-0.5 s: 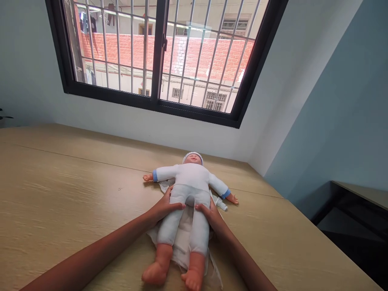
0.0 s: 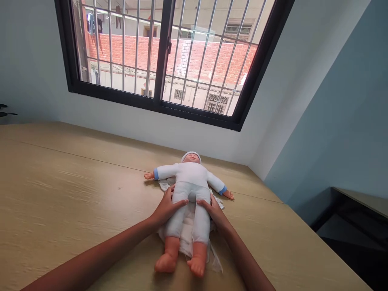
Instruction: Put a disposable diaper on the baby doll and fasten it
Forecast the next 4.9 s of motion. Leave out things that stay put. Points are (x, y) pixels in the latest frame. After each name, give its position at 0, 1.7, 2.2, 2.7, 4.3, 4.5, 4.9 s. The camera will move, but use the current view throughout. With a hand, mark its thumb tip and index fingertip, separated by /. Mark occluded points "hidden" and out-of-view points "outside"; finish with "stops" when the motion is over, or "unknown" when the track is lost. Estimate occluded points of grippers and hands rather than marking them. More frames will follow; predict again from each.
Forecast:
white disposable diaper: (188, 226) (195, 208) (198, 181) (195, 180) (191, 184) stops
right hand: (198, 199)/(201, 188) (205, 207)/(199, 197) (209, 184)/(204, 189) (221, 177)/(207, 182) (207, 183)/(206, 184) (207, 186)/(208, 188) (216, 186)/(218, 188)

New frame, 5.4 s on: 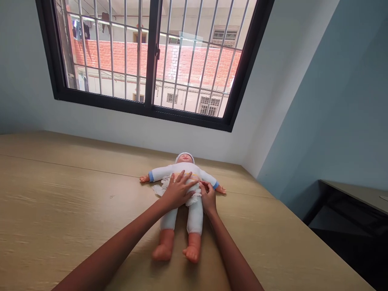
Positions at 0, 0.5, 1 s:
left hand: (193, 192)/(199, 182) (201, 200)/(205, 191) (200, 200)/(203, 193)
right hand: (200, 184)/(199, 183) (205, 197)/(212, 194) (210, 193)/(210, 189)

